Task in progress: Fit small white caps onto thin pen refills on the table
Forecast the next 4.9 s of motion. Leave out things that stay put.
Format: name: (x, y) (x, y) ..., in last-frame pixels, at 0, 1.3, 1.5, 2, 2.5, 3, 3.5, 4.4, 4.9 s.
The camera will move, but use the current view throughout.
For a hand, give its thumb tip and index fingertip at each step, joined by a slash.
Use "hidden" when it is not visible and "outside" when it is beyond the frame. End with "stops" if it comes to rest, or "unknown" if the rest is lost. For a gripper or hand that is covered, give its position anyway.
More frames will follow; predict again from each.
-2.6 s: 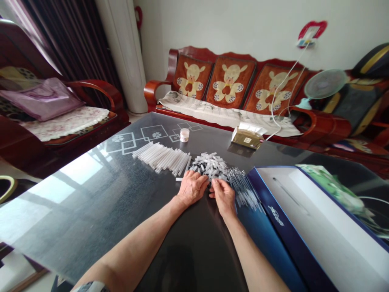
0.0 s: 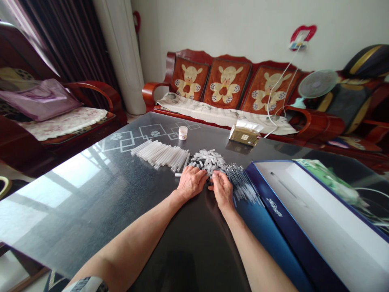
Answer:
left hand: (207, 176)/(205, 175) (206, 175)/(204, 174) (207, 176)/(207, 174) (208, 175)/(205, 175) (206, 176)/(203, 177) (206, 173)/(205, 168) (211, 180)/(218, 178) (208, 176)/(209, 171) (211, 177)/(205, 179)
right hand: (213, 173)/(213, 172) (215, 176)/(212, 173) (213, 176)/(210, 175) (228, 172)/(226, 172) (210, 179)/(205, 174) (231, 176)/(226, 173) (232, 172)/(228, 168) (224, 162)/(223, 164) (216, 167)/(212, 168)

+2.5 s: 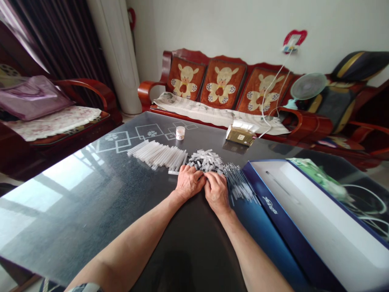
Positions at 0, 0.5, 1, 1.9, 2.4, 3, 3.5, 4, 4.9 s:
left hand: (205, 176)/(201, 178) (204, 173)/(204, 169) (210, 180)/(217, 178) (206, 176)/(207, 171) (209, 177)/(203, 180) (212, 177)/(210, 188) (202, 168)/(197, 179) (203, 171)/(201, 180) (169, 150)/(168, 148)
right hand: (209, 180)/(203, 174) (229, 176)/(224, 173) (230, 172)/(226, 168) (222, 163)/(221, 165) (215, 167)/(211, 168) (230, 161)/(225, 164) (217, 170)/(215, 166) (215, 171)/(212, 166) (216, 171)/(212, 168)

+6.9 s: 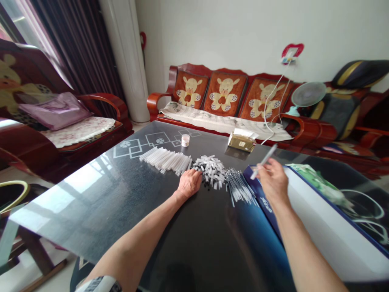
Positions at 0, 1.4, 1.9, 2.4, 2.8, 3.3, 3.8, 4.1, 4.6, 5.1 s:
left hand: (201, 175)/(202, 174) (210, 176)/(209, 174) stops

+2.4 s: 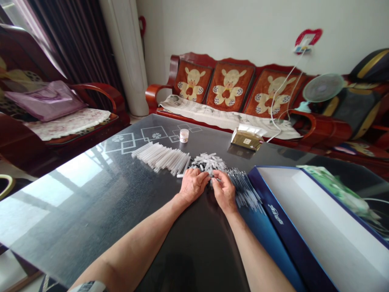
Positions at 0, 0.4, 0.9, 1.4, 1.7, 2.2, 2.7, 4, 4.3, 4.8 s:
right hand: (215, 178)/(213, 173) (217, 176)/(213, 176) (215, 177)/(212, 176) (215, 177)/(213, 176) (215, 177)/(215, 172) (215, 177)/(214, 173) (218, 177)/(215, 174) (215, 179)/(211, 171) (215, 179)/(210, 177) (243, 182)/(241, 179)

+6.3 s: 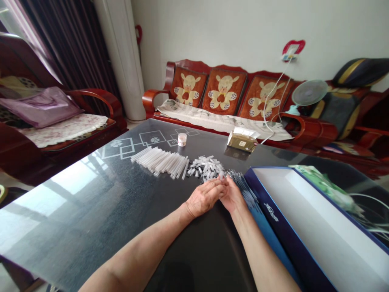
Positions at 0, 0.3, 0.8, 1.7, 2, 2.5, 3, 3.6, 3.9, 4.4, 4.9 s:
small white cap: (221, 178) (226, 177) (219, 179) (216, 177) (215, 179) (213, 179) hidden hidden hidden hidden hidden
left hand: (222, 195)/(228, 190) (218, 191)/(225, 184) (210, 182)/(210, 178) (215, 181)/(213, 191) (213, 182)/(212, 187) (211, 181)/(208, 184) (203, 175)/(203, 177) (203, 175)/(203, 176) (203, 176)/(203, 175) (208, 181)/(209, 178) (196, 173)/(197, 170)
right hand: (225, 174)/(222, 176) (232, 171)/(229, 176) (222, 174)/(222, 174) (220, 175)/(219, 173) (222, 173)/(218, 171) (219, 176)/(218, 177) (240, 173)/(239, 170) (218, 181)/(217, 179) (217, 182)/(217, 179) (215, 183)/(211, 176) (218, 182)/(218, 173)

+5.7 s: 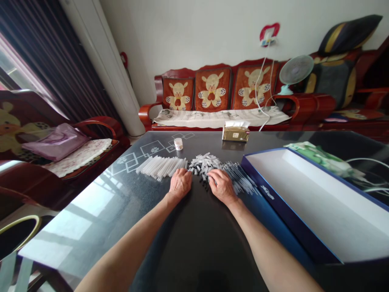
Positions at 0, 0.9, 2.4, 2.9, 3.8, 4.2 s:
left hand: (189, 175)/(190, 175) (198, 177)/(198, 180) stops
right hand: (211, 178)/(206, 176) (211, 187)/(208, 184) (228, 177)/(227, 178) (224, 171)/(223, 173) (228, 181)/(226, 180) (231, 180)/(228, 180)

